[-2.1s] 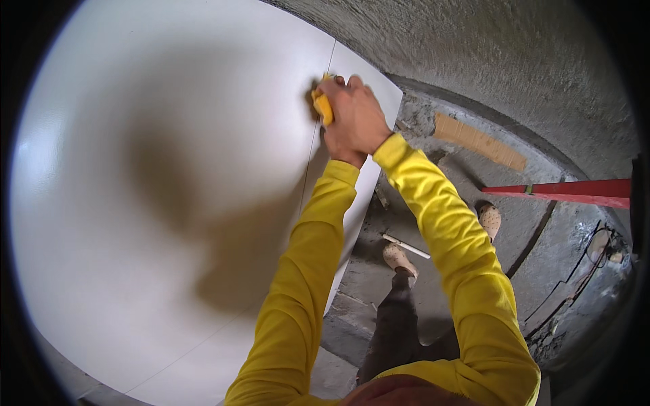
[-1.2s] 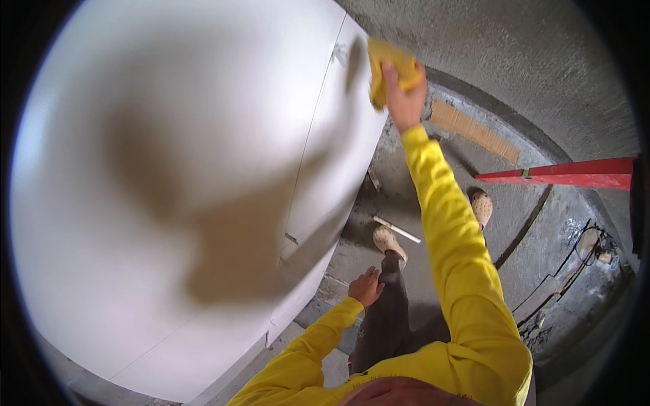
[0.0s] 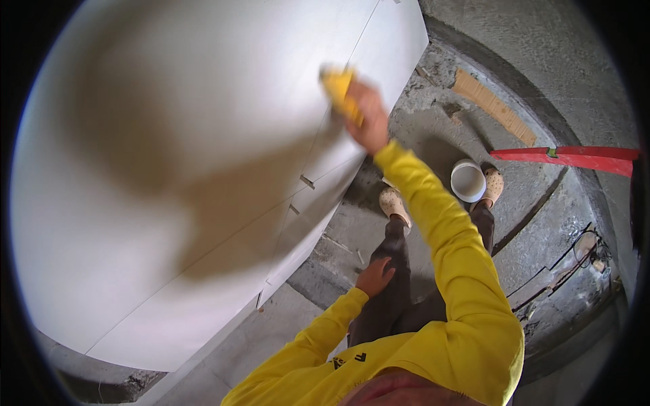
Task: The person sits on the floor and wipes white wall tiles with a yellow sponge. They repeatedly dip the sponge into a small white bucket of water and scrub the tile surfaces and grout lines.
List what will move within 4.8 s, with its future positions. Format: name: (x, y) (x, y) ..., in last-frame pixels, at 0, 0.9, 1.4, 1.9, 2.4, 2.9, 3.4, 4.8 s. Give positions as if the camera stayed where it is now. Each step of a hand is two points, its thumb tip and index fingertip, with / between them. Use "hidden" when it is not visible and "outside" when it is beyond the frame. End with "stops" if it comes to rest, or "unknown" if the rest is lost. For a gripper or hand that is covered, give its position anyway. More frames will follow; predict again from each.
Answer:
yellow sponge: (340, 93) (345, 220) (482, 207) (468, 215) (433, 286) (477, 286) (540, 244) (413, 221)
left hand: (393, 270)/(388, 257) (386, 276)/(380, 266) (390, 269)/(383, 255) (427, 301)/(416, 291) (424, 293)/(422, 273) (436, 332)/(435, 310) (407, 383)/(418, 357) (404, 226)/(403, 216)
right hand: (347, 112)/(344, 97) (353, 220)/(348, 211) (482, 205)/(493, 198) (466, 213)/(471, 199) (443, 308)/(449, 286) (469, 292)/(477, 263) (532, 251)/(544, 217) (407, 219)/(411, 200)

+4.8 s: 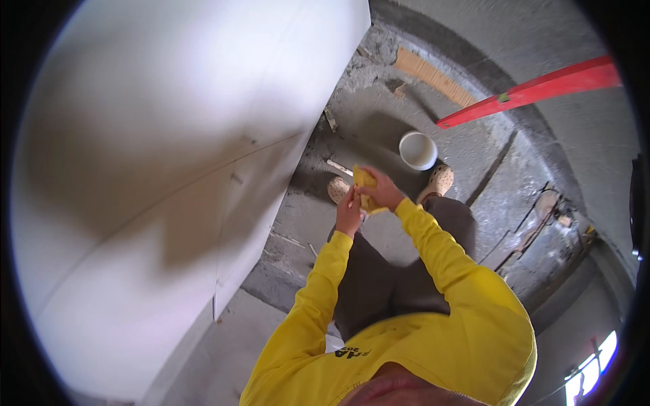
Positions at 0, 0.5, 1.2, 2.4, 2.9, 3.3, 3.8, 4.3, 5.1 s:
yellow sponge: (366, 190) (345, 71) (347, 65) hidden hidden (414, 148) (426, 159) (432, 158) (430, 145)
left hand: (357, 196)/(354, 187) (369, 153)/(364, 124) (372, 153)/(372, 124) (413, 179)/(427, 160) (414, 170)/(427, 153) (415, 170)/(428, 153) (415, 154)/(412, 143) (422, 137)/(424, 150) (424, 145)/(423, 154)
right hand: (359, 186)/(360, 168) (348, 67)/(352, 61) (348, 60)/(349, 58) (411, 160)/(411, 156) (409, 152)/(412, 144) (412, 150)/(418, 145) (423, 155)/(425, 147) (426, 149)/(420, 149) (422, 150)/(421, 150)

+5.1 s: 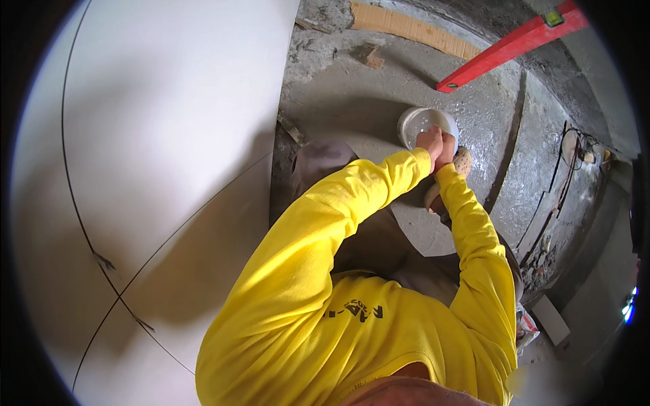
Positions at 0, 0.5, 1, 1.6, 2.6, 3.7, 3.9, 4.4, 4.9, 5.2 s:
yellow sponge: (449, 119) (445, 106) (408, 93) (380, 81) (298, 116) (356, 86) (360, 91) (286, 53) (286, 56) (272, 130)
left hand: (436, 122)/(435, 135) (413, 94)/(420, 101) (387, 75)/(394, 75) (365, 87)/(383, 89) (351, 133)/(328, 104) (349, 95)/(341, 93) (346, 103)/(355, 104) (344, 125)/(329, 115) (352, 126)/(339, 108) (370, 123)/(353, 102)
right hand: (430, 130)/(427, 130) (457, 91)/(453, 84) (437, 81)/(431, 77) (379, 85)/(389, 51) (294, 107)/(288, 102) (372, 80)/(363, 63) (373, 88)/(359, 71) (289, 45)/(295, 41) (286, 50)/(292, 40) (272, 116)/(273, 107)

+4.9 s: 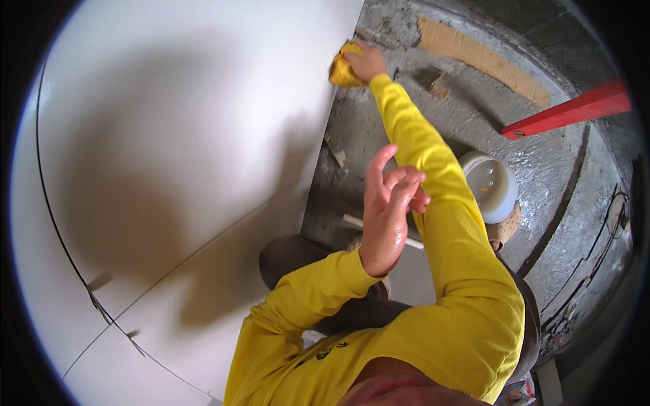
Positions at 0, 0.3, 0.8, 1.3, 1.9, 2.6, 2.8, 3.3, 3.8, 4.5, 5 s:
yellow sponge: (345, 66) (319, 145) (322, 145) (318, 183) (333, 178) (324, 148) (339, 159) (346, 143) (314, 209) (356, 71) (347, 158)
left hand: (407, 179)/(395, 149) (429, 182)/(413, 145) (444, 189)/(425, 150) (452, 201)/(434, 156) (436, 205)/(420, 159) (441, 211)/(428, 163) (436, 210)/(424, 163) (445, 213)/(432, 169) (442, 224)/(427, 175) (449, 234)/(433, 179) (465, 239)/(447, 185)
right hand: (346, 60)/(355, 49) (322, 131)/(325, 121) (326, 133)/(331, 115) (316, 169)/(319, 156) (329, 168)/(331, 152) (327, 135)/(331, 122) (340, 150)/(342, 135) (346, 137)/(369, 135) (313, 203)/(327, 190) (353, 69)/(376, 68) (343, 160)/(364, 152)

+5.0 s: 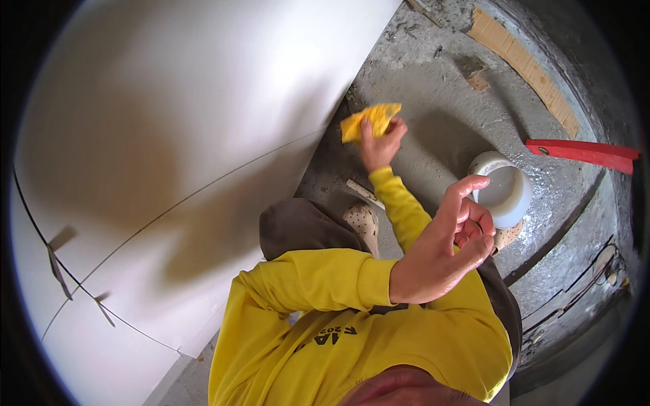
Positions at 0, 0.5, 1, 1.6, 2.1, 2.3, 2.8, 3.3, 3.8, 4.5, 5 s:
yellow sponge: (369, 121) (333, 165) (340, 116) (475, 179) (487, 192) (490, 196) (497, 204) hidden hidden hidden hidden
left hand: (493, 245)/(486, 181) (487, 251)/(479, 181) (486, 251)/(476, 180) (504, 314)/(538, 266) (512, 214)/(505, 200) (503, 180)/(494, 177) (477, 164)/(484, 161) (477, 167)/(494, 160) (476, 169)/(496, 160) (501, 174)/(501, 174) (502, 173)/(501, 167)
right hand: (364, 122)/(388, 119) (329, 163)/(347, 155) (336, 117)/(359, 114) (466, 187)/(481, 154) (487, 182)/(489, 166) (479, 172)/(482, 164) (490, 164)/(473, 165) (485, 171)/(477, 170) (494, 175)/(481, 176) (483, 180)/(479, 185) (488, 180)/(482, 181)

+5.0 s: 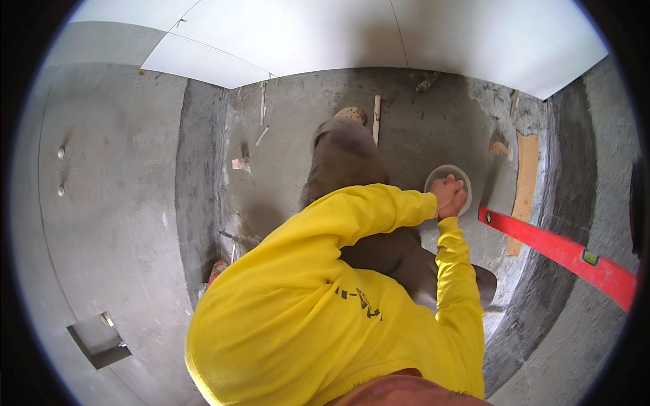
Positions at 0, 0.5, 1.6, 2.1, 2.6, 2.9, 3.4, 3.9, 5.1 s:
yellow sponge: hidden (445, 148) (351, 119) (325, 98) (283, 88) (291, 78) (281, 86) (307, 89) (333, 74)
left hand: (464, 181)/(463, 186) (436, 128)/(447, 141) (362, 119)/(383, 75) (351, 174)/(376, 144) (298, 149)/(318, 125) (275, 139)/(295, 126) (255, 133)/(281, 119) (284, 127)/(300, 110) (310, 94)/(312, 91)
right hand: (450, 181)/(444, 180) (441, 148)/(466, 136) (356, 116)/(363, 115) (329, 98)/(340, 89) (287, 87)/(297, 82) (296, 78)/(306, 75) (286, 83)/(294, 80) (312, 89)/(331, 84) (327, 78)/(344, 75)

